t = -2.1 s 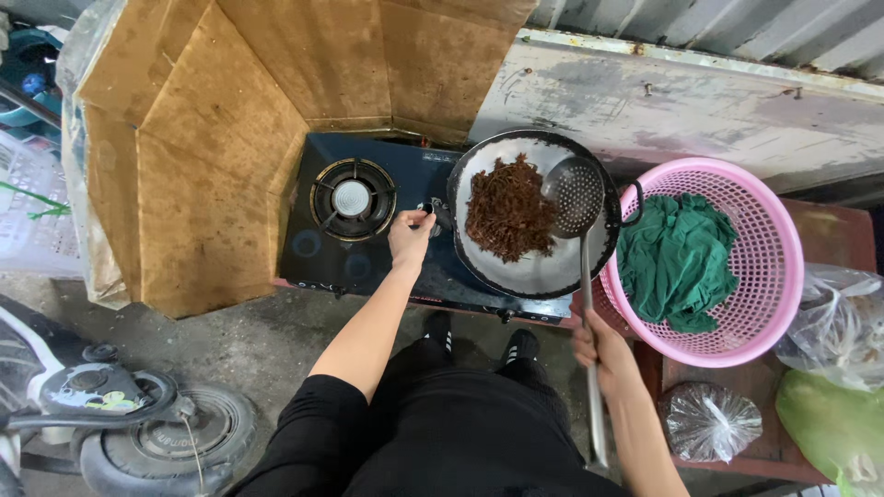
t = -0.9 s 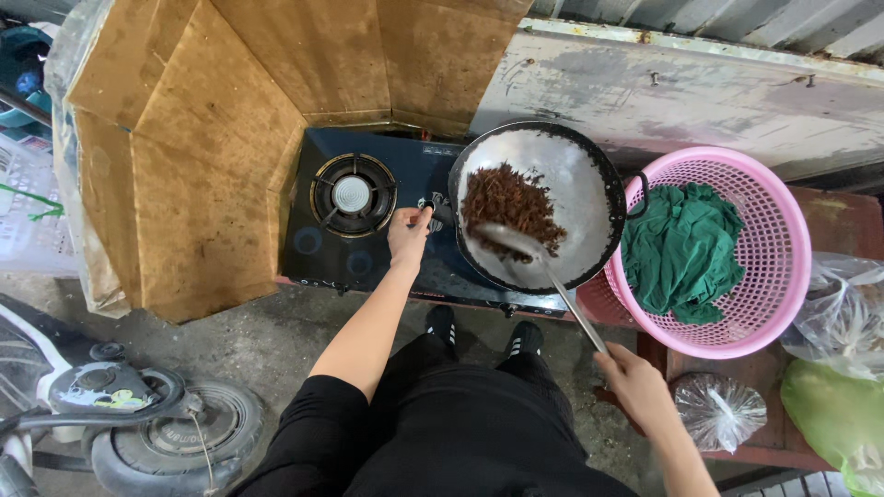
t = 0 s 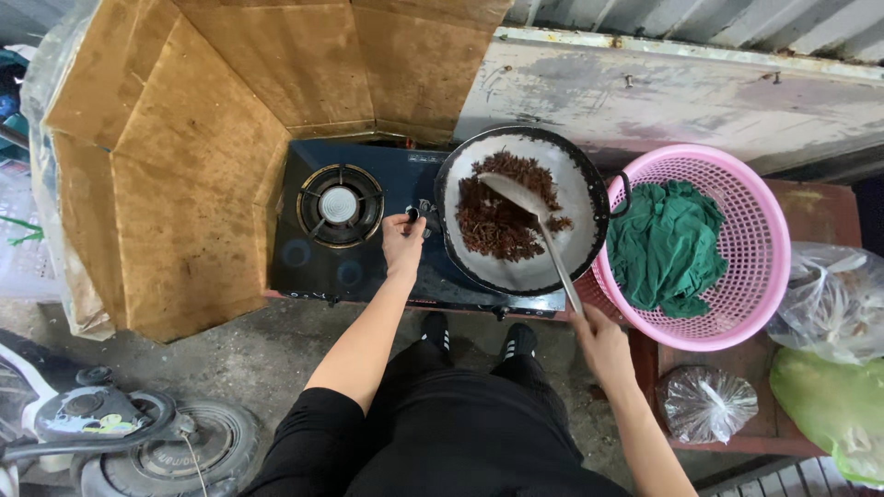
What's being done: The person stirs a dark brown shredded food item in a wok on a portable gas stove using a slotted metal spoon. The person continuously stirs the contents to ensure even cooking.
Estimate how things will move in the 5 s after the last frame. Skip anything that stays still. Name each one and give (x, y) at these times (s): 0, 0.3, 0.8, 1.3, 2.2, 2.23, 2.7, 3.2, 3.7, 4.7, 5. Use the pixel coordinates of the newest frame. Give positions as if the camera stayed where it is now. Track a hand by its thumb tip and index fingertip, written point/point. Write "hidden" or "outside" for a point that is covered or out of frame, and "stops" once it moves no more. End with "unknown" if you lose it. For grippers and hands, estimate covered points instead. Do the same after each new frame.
long slotted metal spoon: (555, 257) (553, 280) (564, 260) (548, 266) (540, 287) (539, 288) (571, 271) (571, 259) (583, 295) (589, 219) (610, 261)
pile of dark brown shredded food: (506, 208) (509, 204) (506, 209) (509, 214) (516, 214) (516, 215) (514, 219) (519, 223) (529, 219) (522, 229) (531, 248)
left hand: (422, 218)/(408, 219) (423, 219)/(408, 219) (425, 223)/(406, 220) (427, 223)/(408, 220) (426, 223)/(404, 219) (426, 224)/(404, 219) (430, 228)/(408, 223) (436, 230)/(410, 227) (441, 236)/(417, 234) stops
right hand: (567, 312)/(572, 306) (574, 343)/(578, 336) (586, 313)/(591, 304) (557, 320)/(565, 311) (559, 346)/(563, 341) (559, 345)/(563, 340) (580, 323)/(583, 319) (584, 306)/(586, 299) (621, 345)/(621, 342) (617, 255)/(615, 253) (666, 302)/(669, 318)

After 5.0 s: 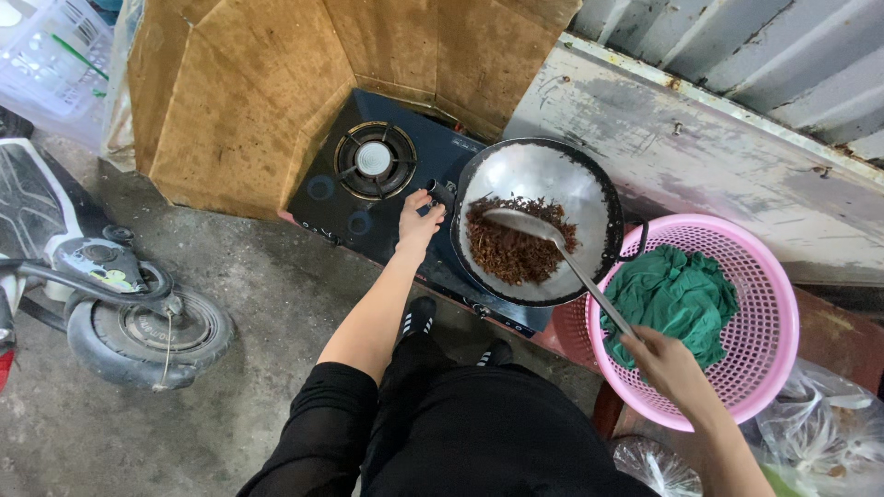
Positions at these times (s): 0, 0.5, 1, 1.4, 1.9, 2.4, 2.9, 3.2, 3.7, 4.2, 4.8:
long slotted metal spoon: (586, 280) (563, 320) (596, 275) (551, 264) (536, 244) (504, 297) (569, 280) (540, 271) (551, 237) (514, 275) (566, 269)
pile of dark brown shredded food: (518, 242) (520, 224) (516, 201) (497, 195) (489, 198) (490, 199) (512, 191) (506, 189) (500, 189) (496, 194) (512, 191)
left hand: (441, 206)/(428, 192) (438, 194)/(429, 183) (429, 187)/(424, 186) (429, 185)/(425, 183) (430, 181)/(422, 180) (419, 171)/(408, 167) (422, 176)/(411, 167) (423, 182)/(412, 168) (427, 179)/(412, 172) (416, 167)/(410, 167) (423, 175)/(420, 180)
right hand: (622, 335)/(621, 353) (594, 391)/(596, 383) (578, 323)/(573, 321) (543, 319)/(538, 320) (533, 281)/(530, 285) (511, 371)/(503, 369) (536, 335)/(535, 330) (520, 304)/(516, 303) (532, 277)/(544, 270) (513, 353)/(520, 343) (540, 322)/(534, 322)

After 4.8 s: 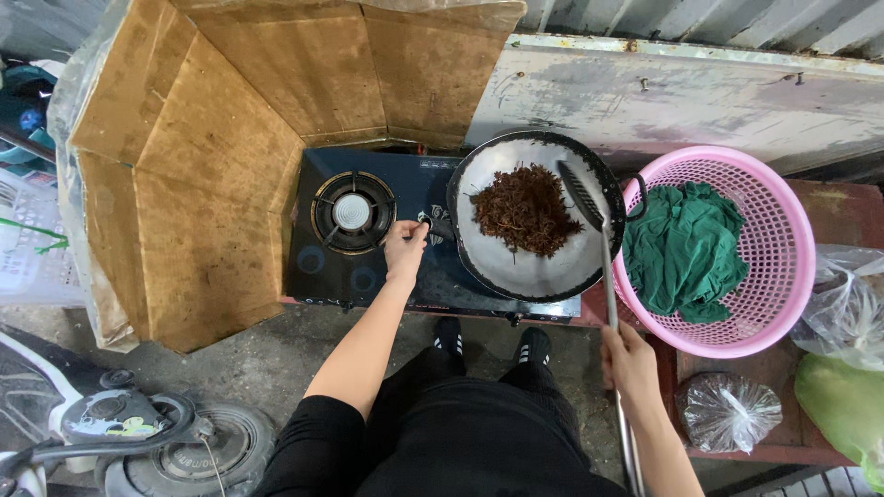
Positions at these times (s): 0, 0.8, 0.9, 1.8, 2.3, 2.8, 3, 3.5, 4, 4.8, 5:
long slotted metal spoon: (608, 268) (572, 255) (578, 269) (560, 271) (571, 293) (553, 284) (563, 274) (567, 293) (588, 289) (630, 244) (625, 234)
pile of dark brown shredded food: (524, 210) (505, 219) (506, 220) (522, 208) (526, 206) (527, 205) (525, 211) (527, 207) (529, 214) (551, 237) (546, 233)
left hand: (424, 222)/(421, 228) (433, 226)/(422, 228) (428, 221)/(425, 229) (432, 222)/(424, 227) (434, 223)/(422, 228) (436, 226)/(424, 230) (437, 225)/(423, 228) (437, 223)/(426, 226) (443, 219)/(435, 214) (477, 273)/(453, 269) (486, 287)/(460, 283)
right hand: (605, 329)/(597, 330) (586, 308)/(583, 317) (601, 338)/(594, 345) (578, 336)/(578, 327) (591, 365)/(596, 352) (569, 342)/(576, 330) (572, 336)/(579, 326) (584, 361)/(586, 352) (618, 358)/(624, 343) (657, 299)/(657, 285) (646, 270)/(646, 272)

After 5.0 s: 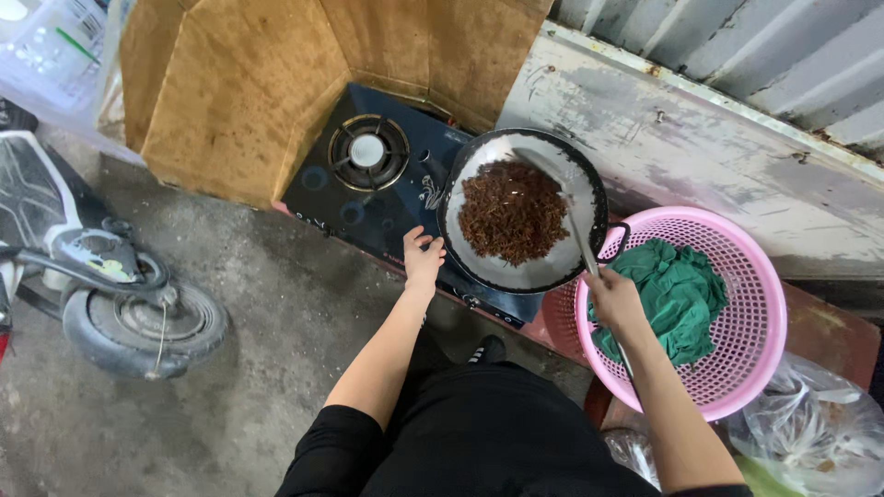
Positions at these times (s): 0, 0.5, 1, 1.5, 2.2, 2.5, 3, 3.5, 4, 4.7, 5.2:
long slotted metal spoon: (580, 237) (551, 233) (587, 290) (561, 293) (582, 248) (556, 229) (531, 272) (550, 225) (530, 245) (570, 217) (548, 275)
pile of dark brown shredded food: (511, 211) (513, 224) (511, 216) (515, 192) (497, 184) (497, 185) (498, 189) (506, 189) (502, 201) stops
left hand: (439, 239)/(421, 229) (446, 244)/(427, 235) (429, 195)/(408, 182) (431, 177)/(420, 162) (428, 168)/(419, 156) (427, 165)/(420, 157) (425, 158)/(422, 151) (425, 170)/(420, 159) (427, 172)/(407, 149) (433, 177)/(419, 156) (431, 170)/(421, 154)
right hand: (584, 275)/(586, 281) (567, 275)/(573, 265) (623, 353)/(632, 334) (577, 356)/(585, 347) (581, 290)/(576, 296) (554, 271)/(557, 271) (541, 330)/(534, 328) (542, 262)/(550, 259) (539, 293)/(548, 281) (570, 254)/(580, 237) (553, 320)/(564, 302)

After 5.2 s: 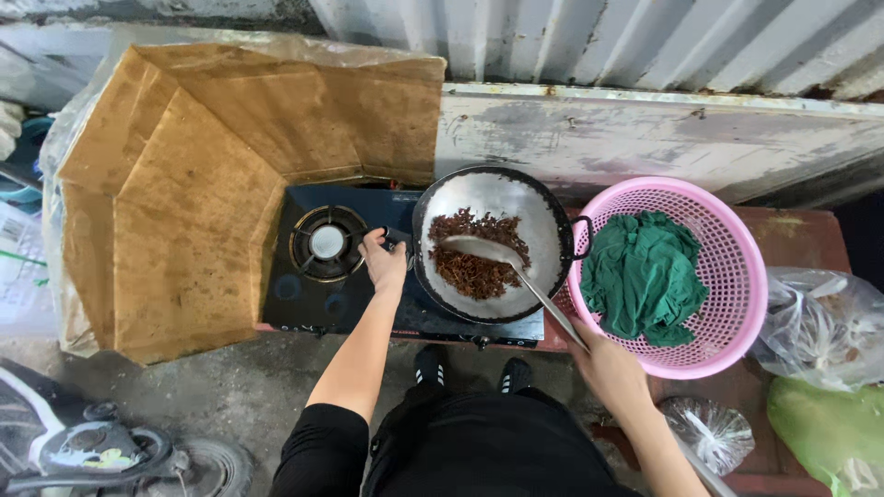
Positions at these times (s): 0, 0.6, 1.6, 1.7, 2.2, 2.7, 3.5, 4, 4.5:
long slotted metal spoon: (546, 301) (557, 250) (543, 222) (550, 235) (551, 267) (535, 292) (537, 231) (548, 244) (538, 278)
pile of dark brown shredded food: (478, 254) (484, 236) (479, 240) (479, 247) (473, 253) (460, 255) (469, 246) (468, 257) (460, 267)
right hand: (569, 342)/(570, 319) (563, 263)/(564, 267) (541, 228)/(543, 230) (558, 243)/(560, 242) (558, 296)/(560, 290) (536, 315)/(532, 313) (542, 244)/(541, 233) (552, 253)/(554, 249) (553, 299)/(560, 292)

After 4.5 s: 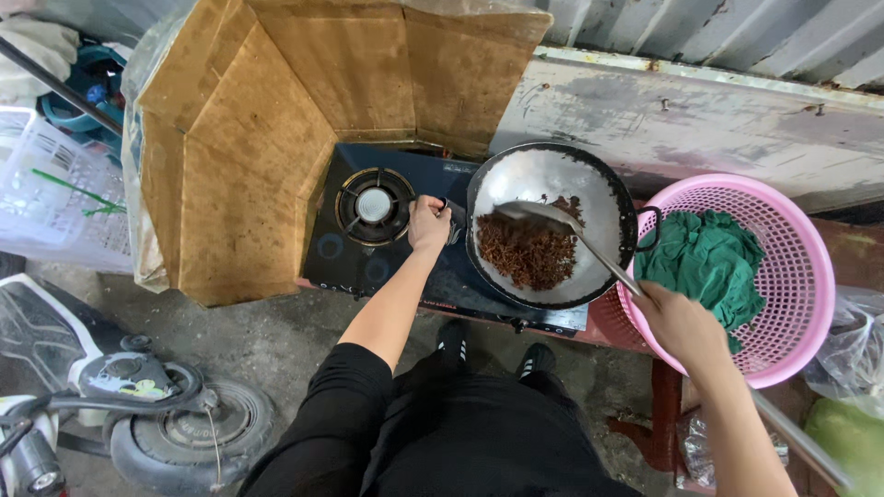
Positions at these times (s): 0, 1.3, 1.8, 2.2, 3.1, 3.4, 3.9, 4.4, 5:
long slotted metal spoon: (616, 269) (622, 280) (574, 271) (588, 268) (574, 276) (564, 295) (635, 267) (634, 285) (613, 291)
pile of dark brown shredded food: (528, 247) (524, 224) (513, 231) (527, 228) stops
left hand: (446, 208)/(441, 206) (447, 211)/(441, 210) (451, 208)/(443, 207) (454, 210)/(437, 204) (449, 219)/(431, 213) (480, 299)/(470, 304) (529, 322)/(533, 329) (532, 331)/(530, 332) (486, 290)/(464, 288)
right hand: (633, 293)/(636, 287) (614, 305)/(619, 303) (587, 309)/(584, 305) (584, 303)/(586, 298) (577, 292)/(563, 293) (573, 312)/(570, 330) (650, 290)/(639, 295) (656, 310)/(637, 310) (616, 298)/(609, 306)

